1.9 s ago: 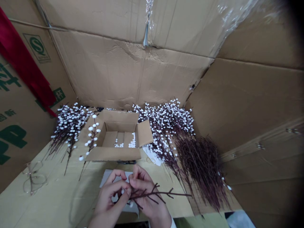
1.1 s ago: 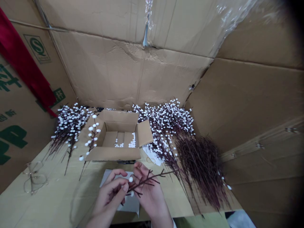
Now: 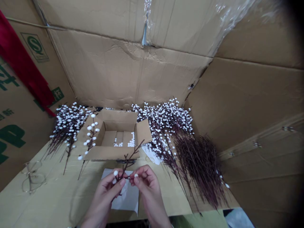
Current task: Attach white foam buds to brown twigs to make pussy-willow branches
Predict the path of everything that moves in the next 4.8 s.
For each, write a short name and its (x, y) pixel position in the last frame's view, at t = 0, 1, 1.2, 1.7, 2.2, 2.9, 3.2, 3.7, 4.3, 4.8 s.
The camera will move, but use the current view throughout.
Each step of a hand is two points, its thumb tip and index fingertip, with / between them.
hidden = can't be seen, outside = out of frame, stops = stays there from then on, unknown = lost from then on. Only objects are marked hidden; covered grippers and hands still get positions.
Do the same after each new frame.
white foam bud: (136, 176) (128, 178) (128, 178) (128, 178) (127, 179) (130, 175) (129, 175) (128, 177) stops
left hand: (126, 176)/(126, 173) (124, 177)/(122, 175) (125, 178)/(124, 177) (125, 179)/(123, 178) (125, 178)/(122, 178) (123, 178)/(121, 177) (126, 179)/(123, 181) (125, 180)/(122, 183) stops
right hand: (134, 176)/(137, 176) (126, 180)/(128, 178) (126, 180)/(128, 179) (126, 181)/(128, 180) (124, 182)/(127, 179) (129, 176)/(131, 171) (128, 177)/(130, 174) (128, 179)/(129, 177) (127, 180)/(128, 180) (127, 180)/(129, 180)

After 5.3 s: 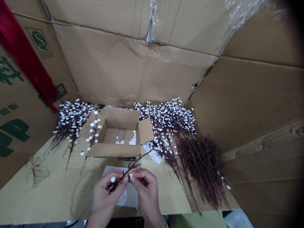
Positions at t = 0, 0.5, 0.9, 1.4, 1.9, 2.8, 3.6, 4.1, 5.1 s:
brown twig with white buds: (127, 172) (128, 172) (128, 172) (128, 171) (124, 171) (117, 174) (104, 176) (103, 176) (108, 180)
white foam bud: (131, 175) (131, 175) (131, 176) (131, 176) (130, 177) (132, 189) (134, 194) hidden hidden
left hand: (128, 178)/(125, 182) (128, 178)/(126, 182) (127, 177)/(127, 182) (127, 177)/(127, 181) (127, 177)/(125, 182) (120, 190)/(118, 192) (104, 189)/(103, 206) (106, 183)/(105, 188) (109, 191)/(107, 195)
right hand: (130, 177)/(131, 177) (130, 178)/(132, 178) (130, 178)/(133, 177) (130, 177)/(133, 176) (129, 179)/(131, 178) (130, 190)/(135, 188) (131, 194)/(134, 192) (129, 188)/(122, 192) (128, 188)/(122, 193)

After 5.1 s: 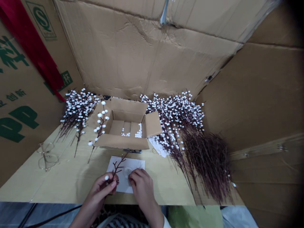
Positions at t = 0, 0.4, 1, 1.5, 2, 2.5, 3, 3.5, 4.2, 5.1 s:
brown twig with white buds: (115, 170) (116, 170) (114, 170) (136, 178) (146, 191) (142, 183) (127, 174) (128, 175) (127, 177) (128, 173)
white foam bud: hidden hidden (136, 173) (143, 179) (141, 183) (142, 184) (139, 183) (137, 183) (136, 187) (137, 182)
left hand: (117, 180)/(114, 184) (116, 180)/(114, 184) (118, 178)/(115, 183) (130, 183)/(128, 190) (131, 190)/(134, 198) (134, 188)/(133, 197) (129, 186)/(125, 191) (128, 184)/(125, 189) (127, 187)/(125, 191) (129, 180)/(127, 183)
right hand: (133, 178)/(127, 182) (133, 177)/(127, 182) (136, 172)/(136, 175) (145, 181)/(146, 174) (143, 189)/(147, 182) (144, 189)/(148, 182) (140, 186)/(144, 183) (139, 184)/(142, 181) (138, 186)/(140, 182) (139, 180)/(141, 177)

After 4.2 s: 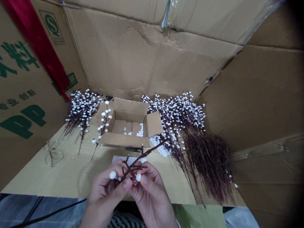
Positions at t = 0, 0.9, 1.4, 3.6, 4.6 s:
brown twig with white buds: (130, 168) (130, 166) (132, 154) (134, 105) (124, 103)
white foam bud: (139, 177) (139, 173) (140, 161) (139, 110) (130, 110)
left hand: (130, 177)/(128, 182) (132, 172)/(129, 175) (133, 159)/(130, 166) (139, 111)/(136, 111) (129, 107)/(125, 109)
right hand: (140, 176)/(142, 173) (141, 171)/(143, 169) (141, 162)/(145, 159) (138, 112)/(142, 110) (127, 133)/(126, 130)

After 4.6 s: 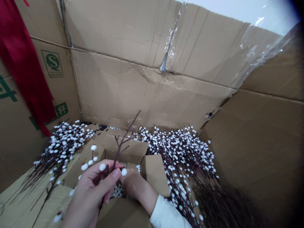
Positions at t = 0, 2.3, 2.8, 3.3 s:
right hand: (118, 183)/(117, 178) (132, 172)/(135, 170) (131, 175)/(134, 172) (134, 175)/(138, 171)

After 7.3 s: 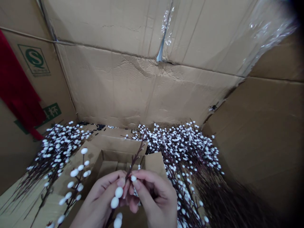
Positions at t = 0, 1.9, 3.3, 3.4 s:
white foam bud: (133, 179) (138, 172) (135, 179) (134, 181)
right hand: (133, 179)/(129, 178) (136, 175)/(132, 172) (132, 181)/(129, 179) (132, 182)/(128, 180)

